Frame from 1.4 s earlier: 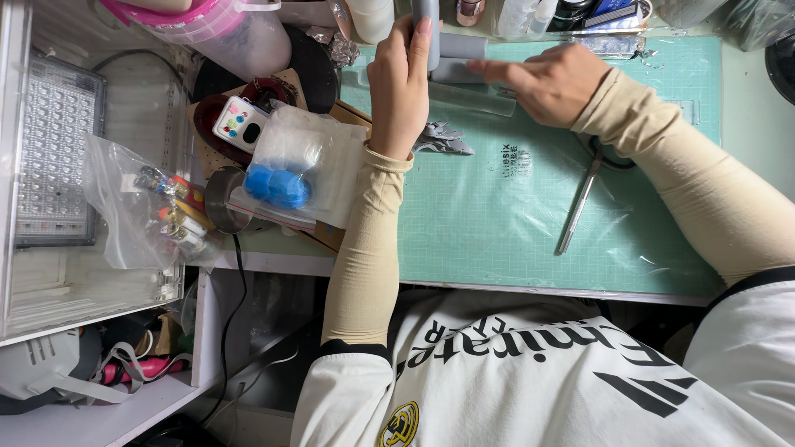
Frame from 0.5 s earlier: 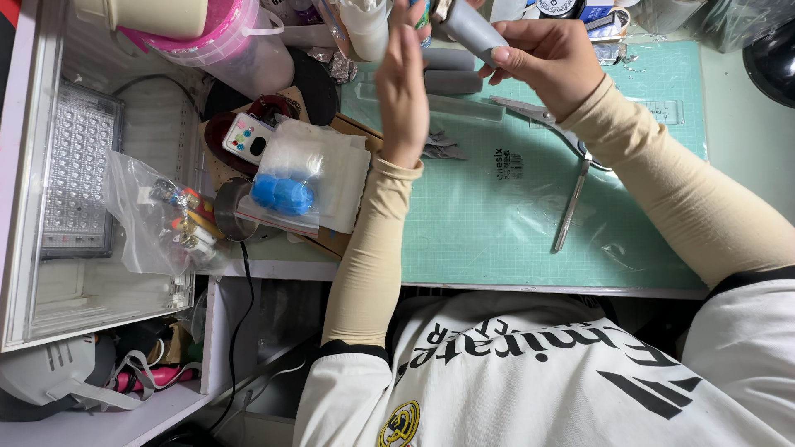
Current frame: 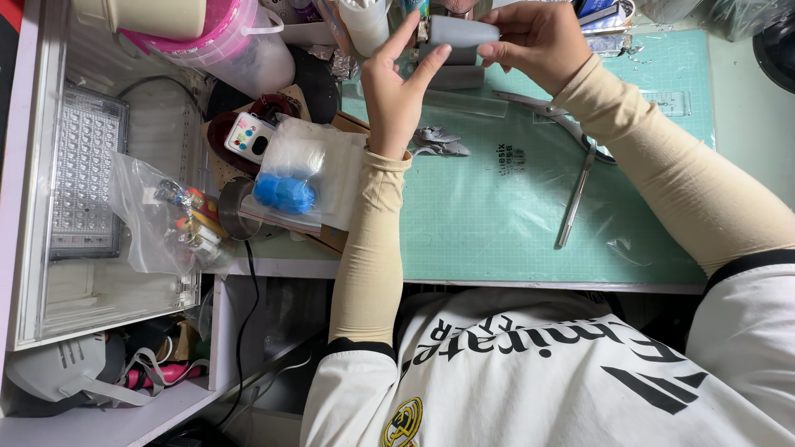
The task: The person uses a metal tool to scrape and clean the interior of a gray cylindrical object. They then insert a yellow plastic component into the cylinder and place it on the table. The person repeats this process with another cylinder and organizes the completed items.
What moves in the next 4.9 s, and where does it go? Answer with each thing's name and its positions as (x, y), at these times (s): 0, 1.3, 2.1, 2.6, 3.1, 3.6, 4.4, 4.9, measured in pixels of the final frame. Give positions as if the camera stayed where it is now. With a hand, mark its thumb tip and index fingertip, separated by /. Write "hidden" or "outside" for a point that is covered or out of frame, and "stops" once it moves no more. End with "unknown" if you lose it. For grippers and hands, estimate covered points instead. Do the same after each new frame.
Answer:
gray clay-covered lighter: (457, 32) (445, 56) (499, 89) (492, 80) (525, 73) (526, 92) outside outside
left hand: (444, 50)/(417, 11) (412, 43)/(412, 38) (489, 43)/outside (409, 32)/(424, 5) (510, 81)/(519, 39) (526, 98)/(518, 67) (560, 88)/(559, 75) (757, 123)/(732, 55)
right hand: (484, 48)/(479, 26) (464, 71)/(474, 45) (531, 69)/(525, 44) (505, 90)/(508, 67) (575, 63)/(527, 83) (546, 131)/(510, 120) outside/(786, 74) outside

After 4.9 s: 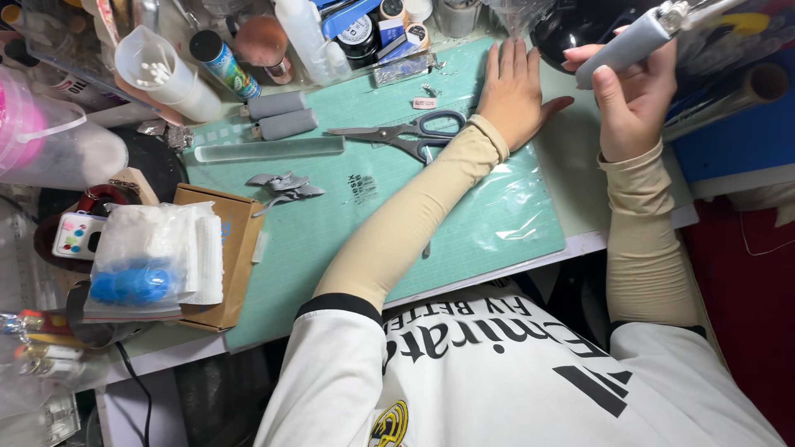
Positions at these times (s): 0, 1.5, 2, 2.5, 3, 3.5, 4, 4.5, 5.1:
gray clay-covered lighter: (629, 46) (537, 25) (541, 34) stops
gray clay-covered lighter: (284, 125) (284, 125) (284, 125) (284, 125) (290, 121) (303, 110) (310, 100) (572, 68) (580, 45)
left hand: (569, 101)/(531, 46) (571, 288)/(604, 294) (221, 96)/(233, 46) (253, 114)/(233, 121) (266, 119)/(207, 102) (298, 95)/(273, 73) (328, 104)/(303, 73) (582, 86)/(595, 35) (583, 68)/(589, 24)
right hand: (597, 68)/(620, 40) (520, 53)/(536, 28) (570, 58)/(595, 22) (512, 91)/(518, 97) (507, 93)/(509, 100) (509, 92)/(511, 93) (533, 82)/(532, 87) (706, 102)/(696, 84) (691, 101)/(677, 86)

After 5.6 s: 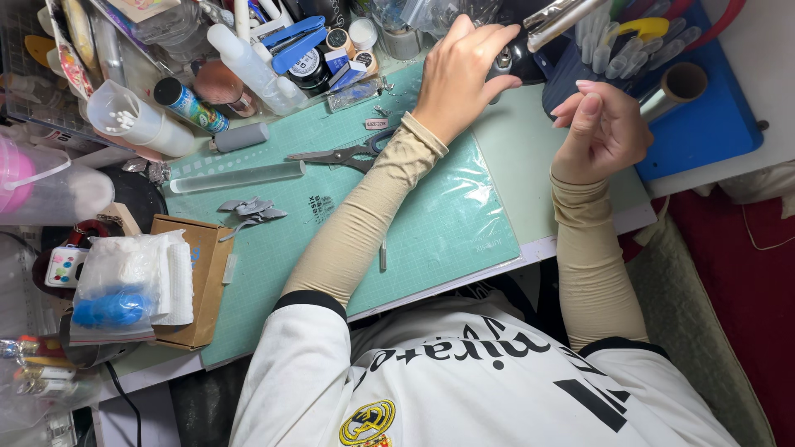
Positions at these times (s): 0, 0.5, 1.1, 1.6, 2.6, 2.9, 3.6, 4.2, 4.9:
gray clay-covered lighter: (503, 63) (496, 82) (496, 82) (496, 82) (489, 80) (495, 80) stops
gray clay-covered lighter: (238, 138) (238, 138) (238, 138) (248, 147) (459, 86) (467, 77) (475, 77) (470, 77) (467, 85)
left hand: (517, 84)/(515, 25) (254, 9)/(253, 33) (250, 159)/(231, 135) (239, 156)/(222, 129) (469, 98)/(438, 18) (474, 87)/(447, 19) (479, 89)/(464, 20) (481, 90)/(452, 17) (472, 89)/(445, 61)
right hand: (591, 95)/(582, 84) (618, 102)/(596, 88) (551, 82)/(549, 87) (527, 103)/(528, 98) (485, 82)/(509, 47) (491, 80)/(507, 47) (495, 82)/(510, 49) (492, 89)/(514, 47) (491, 92)/(513, 48)

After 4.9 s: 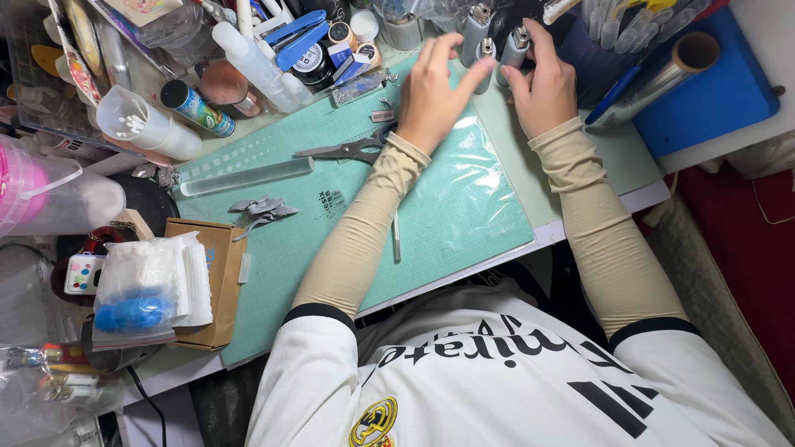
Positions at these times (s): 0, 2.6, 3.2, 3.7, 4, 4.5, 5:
gray clay-covered lighter: (483, 65) (483, 65) (483, 65) (483, 65) (483, 65) (486, 48) (483, 46)
right hand: (504, 68)/(526, 22) (517, 45)/(524, 14) (515, 47)/(524, 16) (509, 56)/(527, 17) (502, 68)/(523, 21) (511, 60)/(525, 25) (501, 59)/(515, 23)

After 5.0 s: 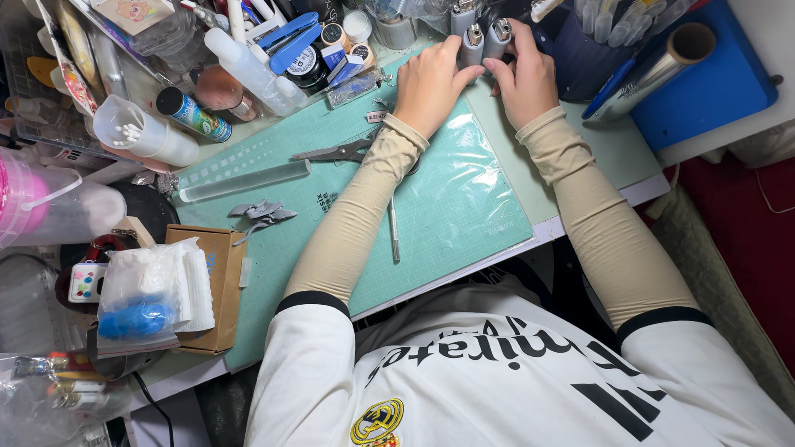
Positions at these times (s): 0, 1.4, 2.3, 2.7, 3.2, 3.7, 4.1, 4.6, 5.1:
gray clay-covered lighter: (496, 43) (415, 103) stops
gray clay-covered lighter: (471, 47) (406, 98) stops
zip bag of blue and white clay: (139, 302) (139, 302) (128, 319) (235, 278) (319, 266) stops
gray clay scraps: (262, 215) (262, 215) (262, 215) (262, 215) (262, 215) (280, 221) (307, 198) (360, 130) (369, 126)
left hand: (483, 70)/(456, 51) (213, 193)/(197, 184) (105, 339)/(33, 355) (216, 315)/(191, 290) (288, 220)/(262, 197) (282, 230)/(266, 208) (317, 205)/(291, 183) (276, 197)/(228, 171) (199, 242)/(189, 228)
right hand: (489, 60)/(503, 24) (491, 106)/(506, 60) (360, 225)/(342, 215) (415, 222)/(398, 209) (412, 199)/(399, 193) (411, 198)/(397, 199) (381, 185)/(358, 158) (373, 83)/(360, 129) (381, 88)/(386, 110)

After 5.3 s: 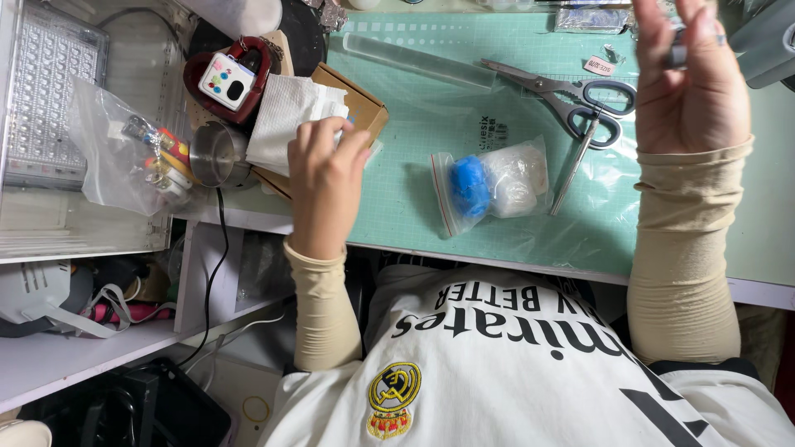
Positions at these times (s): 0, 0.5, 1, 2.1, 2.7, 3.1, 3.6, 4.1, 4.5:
gray clay scraps: (681, 47) (763, 47) (703, 74) (551, 66) outside hidden hidden hidden hidden
left hand: (367, 149)/(363, 134) (396, 136)/(395, 127) (555, 65)/(558, 16) (447, 2)/(512, 82) (498, 79)/(619, 50) (625, 262)/(627, 183) (612, 311)/(600, 189) stops
right hand: (708, 21)/(691, 2) outside/(768, 53) (788, 21)/(716, 33) (663, 144)/outside outside/(793, 106) (670, 201)/(670, 180) (599, 208)/(683, 131) (604, 189)/(678, 106) (599, 224)/(668, 140)

